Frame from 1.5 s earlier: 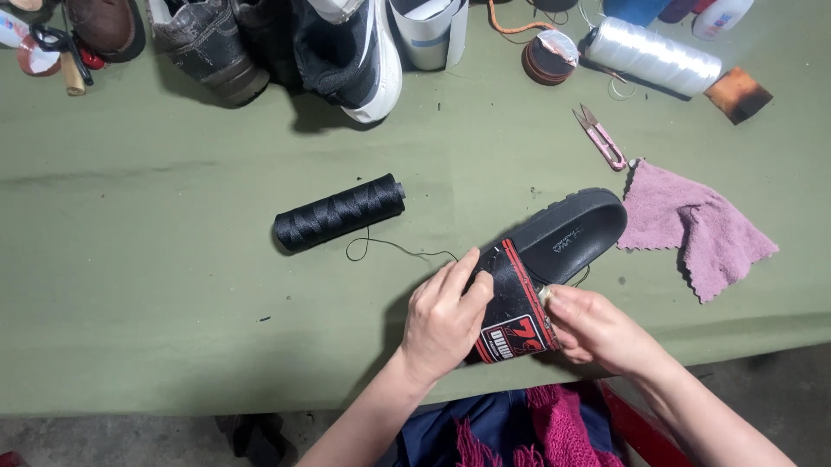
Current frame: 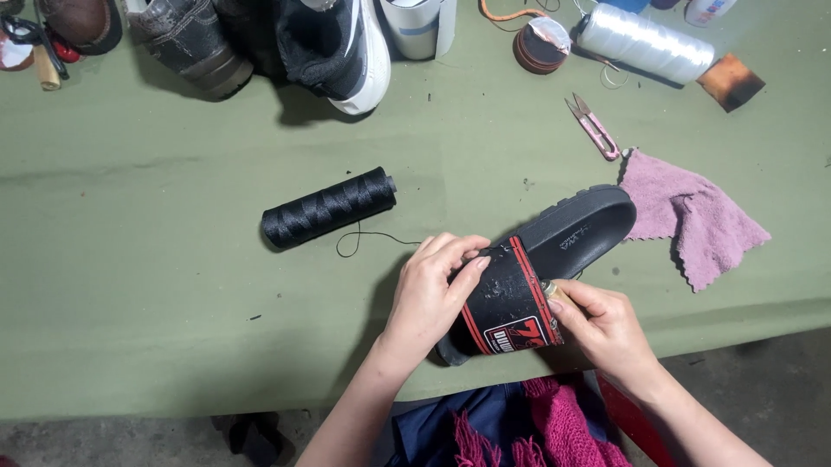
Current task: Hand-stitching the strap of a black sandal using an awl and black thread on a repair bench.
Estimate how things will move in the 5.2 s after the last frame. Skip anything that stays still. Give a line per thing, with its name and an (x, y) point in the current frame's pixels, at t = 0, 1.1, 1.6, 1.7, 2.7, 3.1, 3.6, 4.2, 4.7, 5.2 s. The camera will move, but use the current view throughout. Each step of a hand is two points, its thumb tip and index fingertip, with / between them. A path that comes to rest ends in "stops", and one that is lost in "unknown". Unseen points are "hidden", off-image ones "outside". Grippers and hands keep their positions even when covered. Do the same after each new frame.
black slide sandal with red-trimmed strap: (526, 276) (518, 272) (515, 262) (515, 259) (499, 210) (507, 214) (503, 197) (504, 199) (503, 201) (507, 206)
wooden-handled awl: (558, 297) (554, 283) (547, 279) (545, 278) (531, 229) (537, 235) (526, 224) (527, 231) stops
strand of black thread: (383, 236) (374, 234) (372, 232) (371, 231) (357, 235) (352, 236) stops
left hand: (485, 262)/(486, 242) (488, 247)/(491, 239) (486, 234)/(490, 226) (482, 233)/(489, 224) (449, 177)/(472, 173) (469, 186)/(489, 178) (529, 234)/(470, 172) (525, 231)/(477, 173) (530, 232)/(476, 174) (531, 232)/(487, 170)
right hand: (549, 298)/(538, 292) (541, 289)/(540, 275) (533, 287)/(535, 266) (530, 284)/(533, 264) (515, 227)/(519, 218) (515, 234)/(521, 218) (509, 224)/(516, 216) (513, 232)/(520, 225) (512, 224)/(523, 227) (519, 232)/(530, 229)

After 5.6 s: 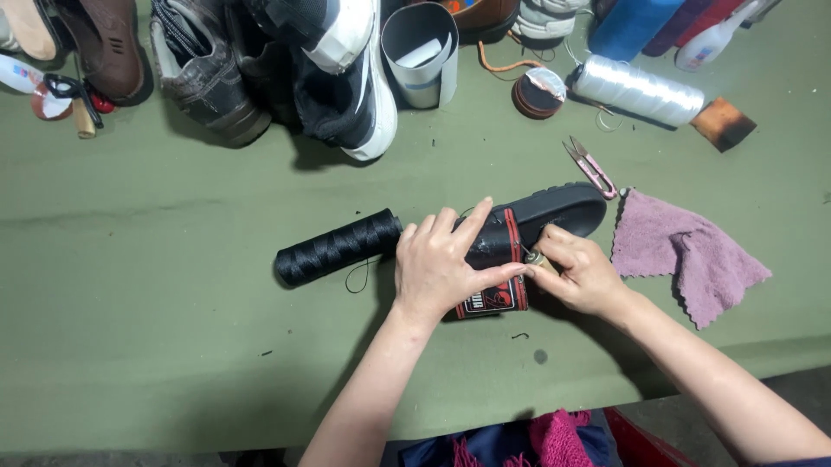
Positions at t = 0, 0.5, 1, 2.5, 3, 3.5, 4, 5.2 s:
black slide sandal with red-trimmed strap: (506, 246) (508, 245) (494, 237) (501, 275) (487, 294) (458, 256) (449, 255) (478, 262)
wooden-handled awl: (541, 263) (556, 256) (533, 244) (570, 309) (511, 309) (541, 266) (567, 228) (609, 264)
strand of black thread: (360, 275) (360, 275) (360, 275) (360, 275) (360, 275) (495, 275) (512, 275) (420, 228)
left hand: (527, 273)/(490, 207) (520, 270)/(494, 201) (495, 219)/(472, 177) (481, 242)/(460, 217) (482, 327)/(435, 283) (421, 245)/(400, 245) (391, 247)/(398, 253) (417, 239)/(431, 245)
right hand: (530, 267)/(539, 267) (538, 263)/(550, 273) (524, 248)/(540, 270) (528, 282)/(536, 305) (509, 312)/(510, 324) (492, 319)/(501, 328) (559, 251)/(562, 242) (482, 256)/(485, 251)

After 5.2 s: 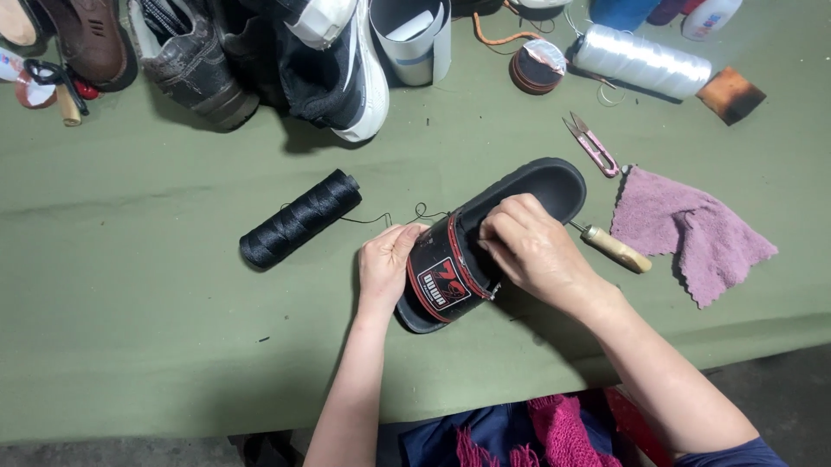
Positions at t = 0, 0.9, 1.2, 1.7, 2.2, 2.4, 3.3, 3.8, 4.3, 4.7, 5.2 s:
black slide sandal with red-trimmed strap: (478, 246) (487, 253) (500, 264) (508, 267) (504, 273) (503, 274) (492, 274) (491, 261) (488, 265) stops
strand of black thread: (418, 213) (411, 218) (408, 225) (410, 229) (399, 229) (396, 234) (415, 253) (395, 234) stops
left hand: (415, 225)/(430, 230) (433, 248)/(432, 234) (487, 296)/(449, 251) (501, 304)/(456, 258) (472, 263)/(463, 230) (468, 256)/(463, 261) (389, 239)/(373, 233) (526, 340)/(471, 242) (486, 336)/(452, 252) stops
right hand: (481, 241)/(485, 236) (471, 235)/(471, 225) (504, 247)/(497, 240) (511, 259)/(510, 245) (526, 282)/(503, 257) (529, 280)/(502, 258) (494, 269)/(488, 257) (482, 241)/(487, 243) (473, 265)/(472, 249) (466, 257)/(477, 254) (466, 256)/(474, 256)

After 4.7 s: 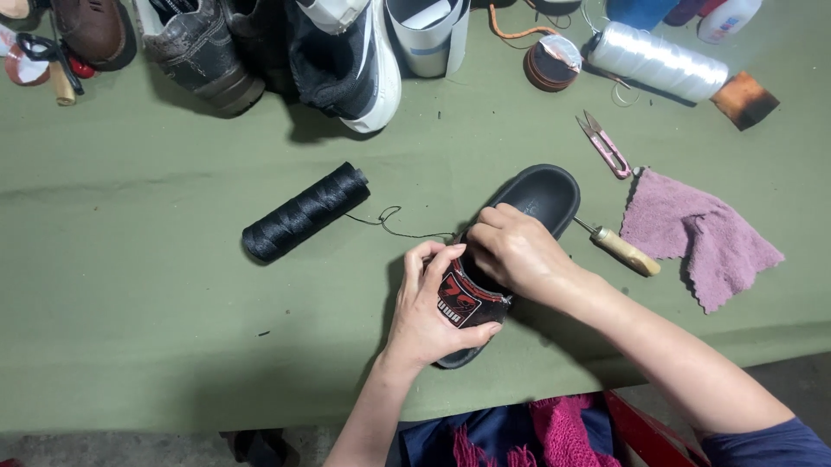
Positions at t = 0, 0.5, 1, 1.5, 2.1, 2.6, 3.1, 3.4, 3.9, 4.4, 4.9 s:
strand of black thread: (400, 228) (400, 224) (404, 223) (419, 234) (423, 239) (418, 234) (377, 239) (379, 224) (407, 220) (405, 237) (406, 236)
left hand: (493, 331)/(462, 246) (494, 334)/(457, 244) (500, 322)/(468, 253) (497, 325)/(458, 246) (420, 261)/(415, 224) (383, 234)/(392, 228) (373, 229)/(368, 249) (317, 211)/(308, 246) (271, 208)/(295, 226) (276, 210)/(292, 238) (315, 201)/(326, 225)
right hand: (473, 252)/(485, 250) (476, 252)/(484, 252) (487, 236)/(485, 248) (535, 265)/(534, 267) (493, 252)/(494, 248) (494, 252)/(497, 248) (378, 234)/(376, 239) (434, 222)/(439, 238) (526, 193)/(519, 185) (555, 256)/(554, 247) (552, 218)/(552, 232)

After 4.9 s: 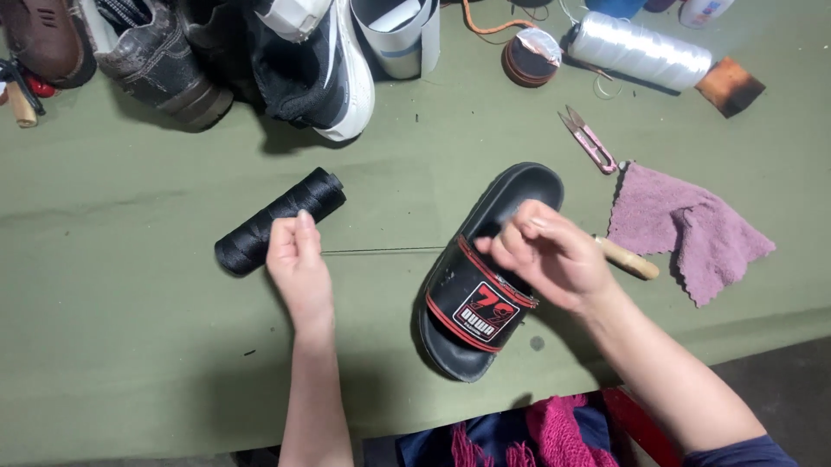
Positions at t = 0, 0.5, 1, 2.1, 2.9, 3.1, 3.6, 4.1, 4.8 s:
black slide sandal with red-trimmed strap: (490, 272) (504, 290) (503, 289) (512, 290) (526, 294) stops
pink thread snips: (588, 141) (588, 141) (588, 141) (588, 141) (588, 141) (588, 141) (607, 118) (328, 256) (415, 193)
strand of black thread: (390, 250) (382, 278) (401, 276) (423, 290) (392, 322) (392, 313) (388, 312) (374, 315) (362, 285)
left hand: (295, 217)/(308, 241) (249, 233)/(270, 257) (368, 282)/(361, 275) (396, 307)/(401, 308) (323, 331)/(309, 301) (325, 317)/(296, 286) (325, 300)/(331, 304) (323, 296)/(332, 297) (287, 281)/(231, 237)
right hand: (537, 226)/(539, 241) (569, 243)/(562, 251) (559, 250)/(546, 255) (589, 242)/(581, 242) (635, 245)/(648, 229) (633, 197)/(642, 180) (616, 133)/(597, 121) (337, 256)/(335, 242) (416, 214)/(417, 190)

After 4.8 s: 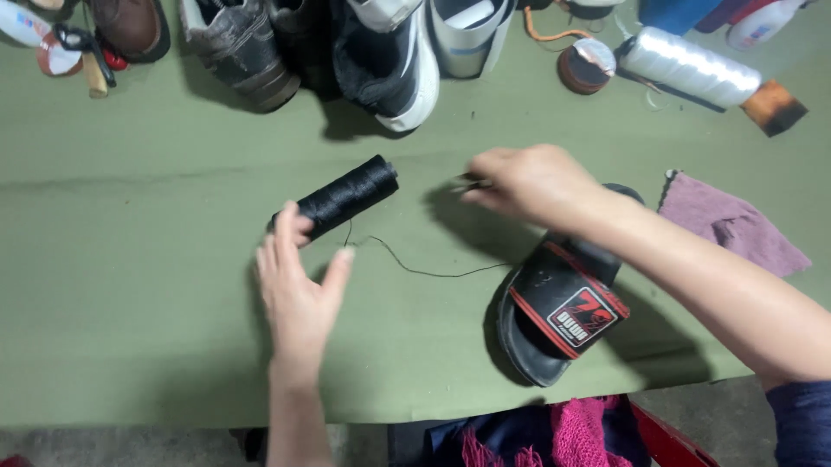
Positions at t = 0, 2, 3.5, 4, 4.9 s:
black slide sandal with red-trimmed strap: (569, 288) (569, 288) (518, 279) (515, 275) (515, 290)
black thread spool: (336, 200) hidden (771, 74) (793, 70) (793, 70)
pink thread snips: (470, 183) hidden (692, 153) stops
strand of black thread: (422, 272) (422, 272) (422, 272) (422, 272) (397, 256)
left hand: (347, 256)/(302, 208) (412, 271)/(402, 238) (501, 345)/(460, 263) (498, 335)/(462, 262) (456, 288)/(462, 283)
right hand: (472, 202)/(474, 180) outside/(829, 1) (775, 105)/(796, 69) (639, 213)/(650, 185) (545, 248)/(556, 241)

